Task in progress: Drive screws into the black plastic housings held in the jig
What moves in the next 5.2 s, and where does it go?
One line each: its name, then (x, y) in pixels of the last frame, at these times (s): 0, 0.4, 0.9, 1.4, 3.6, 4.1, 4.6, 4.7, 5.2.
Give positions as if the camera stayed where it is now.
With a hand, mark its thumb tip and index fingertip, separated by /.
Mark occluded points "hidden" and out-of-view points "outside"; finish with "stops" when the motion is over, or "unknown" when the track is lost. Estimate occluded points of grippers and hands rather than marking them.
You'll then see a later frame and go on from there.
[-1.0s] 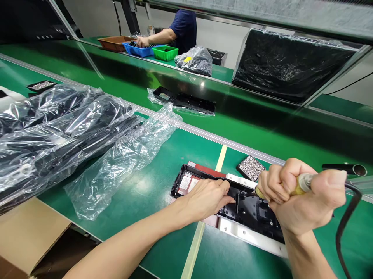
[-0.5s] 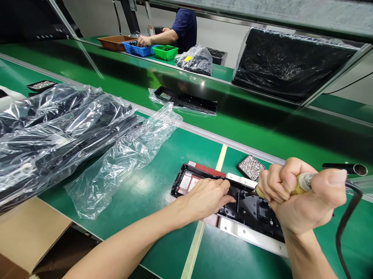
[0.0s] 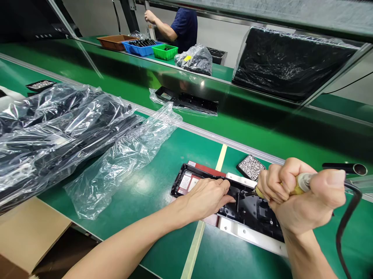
yellow-handled soldering iron: (280, 187) (280, 186) (280, 187) (279, 187) hidden outside outside outside outside
left hand: (232, 199)/(222, 196) (232, 199)/(222, 195) (232, 199)/(222, 195) (233, 199)/(222, 196) (231, 200)/(222, 197) (220, 190)/(214, 194) (225, 193)/(216, 197) (225, 194)/(217, 197) (222, 176)/(209, 184)

